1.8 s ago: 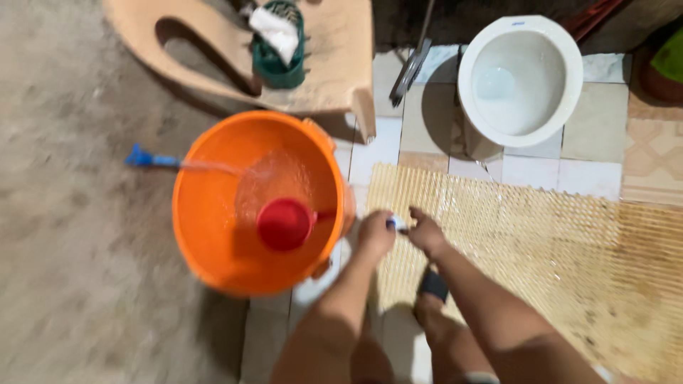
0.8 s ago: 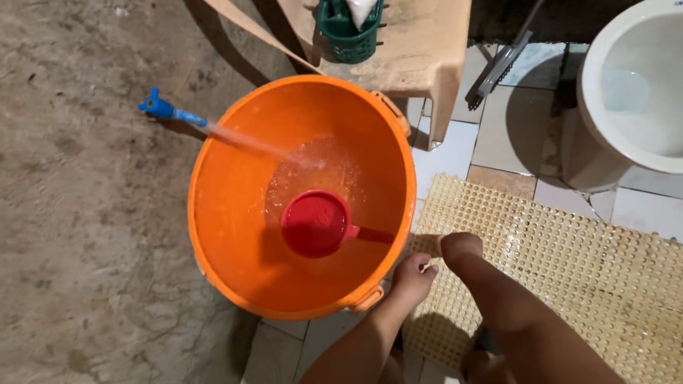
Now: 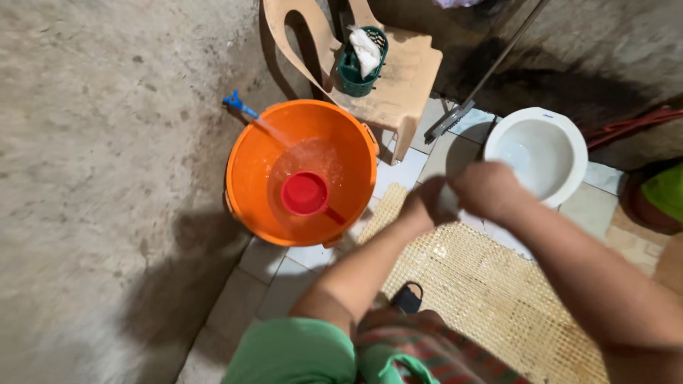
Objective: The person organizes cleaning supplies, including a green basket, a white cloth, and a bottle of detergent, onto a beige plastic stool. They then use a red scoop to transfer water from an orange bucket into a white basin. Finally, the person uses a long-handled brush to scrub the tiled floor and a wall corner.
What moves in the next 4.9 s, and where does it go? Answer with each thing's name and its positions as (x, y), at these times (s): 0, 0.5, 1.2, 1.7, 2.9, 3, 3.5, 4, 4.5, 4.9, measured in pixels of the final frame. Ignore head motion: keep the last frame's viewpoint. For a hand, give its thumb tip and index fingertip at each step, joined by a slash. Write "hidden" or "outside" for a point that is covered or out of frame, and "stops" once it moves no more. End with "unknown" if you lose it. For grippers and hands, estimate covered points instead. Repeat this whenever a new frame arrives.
white detergent bottle with blue cap: (446, 201) (449, 99) (490, 17) (515, 15) (511, 48) (501, 53) (423, 135) (374, 217) (388, 205) (397, 197)
red water scoop: (305, 194) (305, 194) (305, 194) (305, 194) (305, 194) (305, 194) (305, 194) (305, 194) (323, 185) (331, 195)
left hand: (457, 220)/(452, 185) (466, 116)/(451, 74) outside (538, 2)/outside (552, 11)/outside (547, 10)/outside (433, 134)/(412, 124) (381, 215)/(370, 205) (385, 227)/(376, 219) (404, 202)/(394, 193)
right hand: (467, 201)/(466, 195) (450, 76)/(451, 54) (513, 3)/(499, 2) outside (522, 80)/(501, 85) (522, 82)/(501, 89) (433, 134)/(435, 133) (324, 174)/(326, 161) (329, 178)/(324, 161) (337, 177)/(333, 175)

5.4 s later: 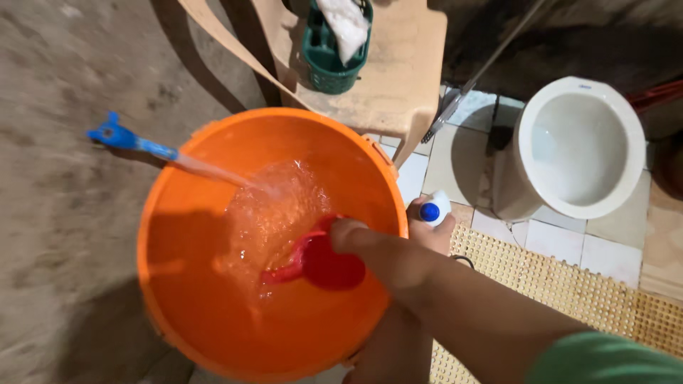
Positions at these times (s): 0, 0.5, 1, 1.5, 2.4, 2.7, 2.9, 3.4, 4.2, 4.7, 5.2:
white detergent bottle with blue cap: (435, 208) (502, 252) (556, 177) (553, 188) (483, 226) outside outside outside outside outside outside
red water scoop: (329, 257) (349, 168) outside outside (291, 214) stops
left hand: (451, 216)/(428, 199) (492, 198)/(464, 185) (548, 135)/(511, 127) (535, 143)/(497, 138) (468, 175)/(432, 159) outside/(649, 55) unknown
right hand: (340, 240)/(333, 228) (425, 174)/(415, 174) outside outside (460, 173)/(454, 74) (595, 249)/outside outside outside outside outside (621, 94)/(572, 120)

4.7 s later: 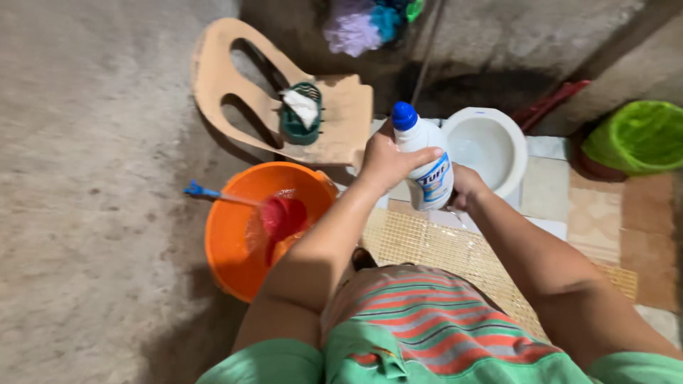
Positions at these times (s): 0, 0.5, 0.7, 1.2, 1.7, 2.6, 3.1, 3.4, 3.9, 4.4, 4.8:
white detergent bottle with blue cap: (424, 162) (338, 150) (315, 156) (316, 111) (301, 87) (280, 121) (274, 87) (280, 87) (288, 84) (293, 84) (295, 83)
green basket with white cloth: (301, 113) (301, 113) (301, 113) (301, 113) (301, 113) (309, 113) (322, 108) (322, 109) (324, 107) stops
left hand: (438, 158)/(421, 133) (347, 139)/(331, 126) (324, 141)/(309, 132) (321, 103)/(304, 95) (306, 87)/(286, 86) (286, 123)/(271, 125) (281, 85)/(264, 83) (288, 84)/(272, 81) (299, 87)/(279, 80) (301, 88)/(284, 81) (306, 90)/(281, 78)
right hand: (435, 164)/(425, 172) (381, 152)/(380, 160) (354, 160)/(356, 165) (354, 120)/(346, 134) (338, 107)/(341, 115) (327, 132)/(332, 135) (339, 127)/(341, 126) (336, 132)/(337, 132) (336, 133)/(336, 133) (343, 129)/(343, 128) (340, 126)/(344, 123)

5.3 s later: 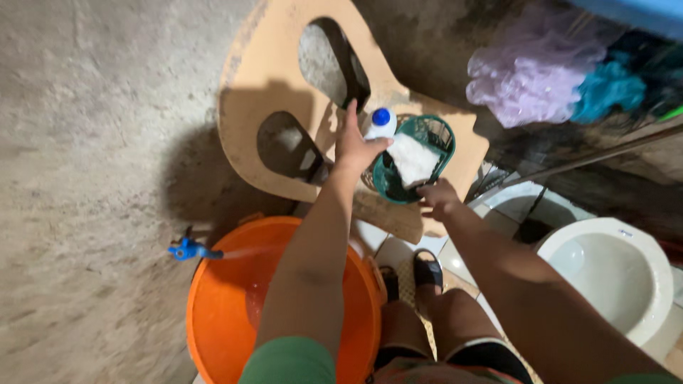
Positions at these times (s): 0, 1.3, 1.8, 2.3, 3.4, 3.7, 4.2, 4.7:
left hand: (390, 142)/(352, 100) (422, 225)/(426, 219) (492, 306)/(497, 307) outside outside outside outside outside
right hand: (418, 191)/(417, 184) (463, 238)/(458, 233) outside outside outside outside outside outside

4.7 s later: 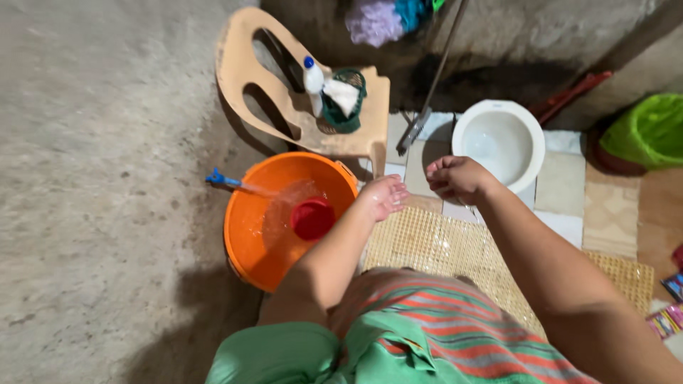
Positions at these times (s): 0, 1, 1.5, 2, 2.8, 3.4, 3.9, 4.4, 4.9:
long-handled floor brush: (441, 66) (441, 66) (441, 66) (452, 42) (441, 150) (439, 222) (432, 279) (421, 284) (395, 325)
left hand: (398, 180)/(401, 179) (431, 143)/(436, 147) (444, 55)/(444, 57) (420, 79)/(422, 84) (443, 188)/(445, 191) (417, 285)/(420, 282) (424, 345)/(428, 341) (411, 372)/(416, 368) outside
right hand: (430, 175)/(430, 173) (478, 72)/(476, 72) outside outside (497, 166)/(493, 164) (489, 272)/(494, 269) (489, 353)/(490, 343) (469, 357)/(470, 346) outside

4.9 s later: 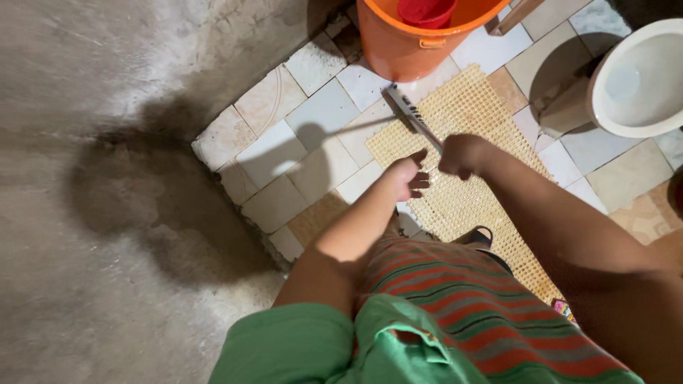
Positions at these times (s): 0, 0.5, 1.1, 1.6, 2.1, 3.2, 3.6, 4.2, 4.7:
long-handled floor brush: (427, 132) (436, 144) (422, 137) (405, 146) (385, 135) (359, 116) (347, 111) (345, 83) outside
left hand: (424, 151)/(427, 158) (467, 152)/(471, 156) (439, 141)/(440, 148) (426, 151)/(426, 156) (410, 158)/(410, 165) (389, 139)/(387, 146) (370, 134)/(368, 142) (355, 70)/(358, 84) outside
right hand: (453, 163)/(457, 169) (457, 164)/(457, 172) (441, 156)/(442, 167) (415, 160)/(417, 164) (412, 180)/(410, 181) (389, 162)/(390, 161) (365, 155)/(365, 155) (354, 73)/(354, 90) outside

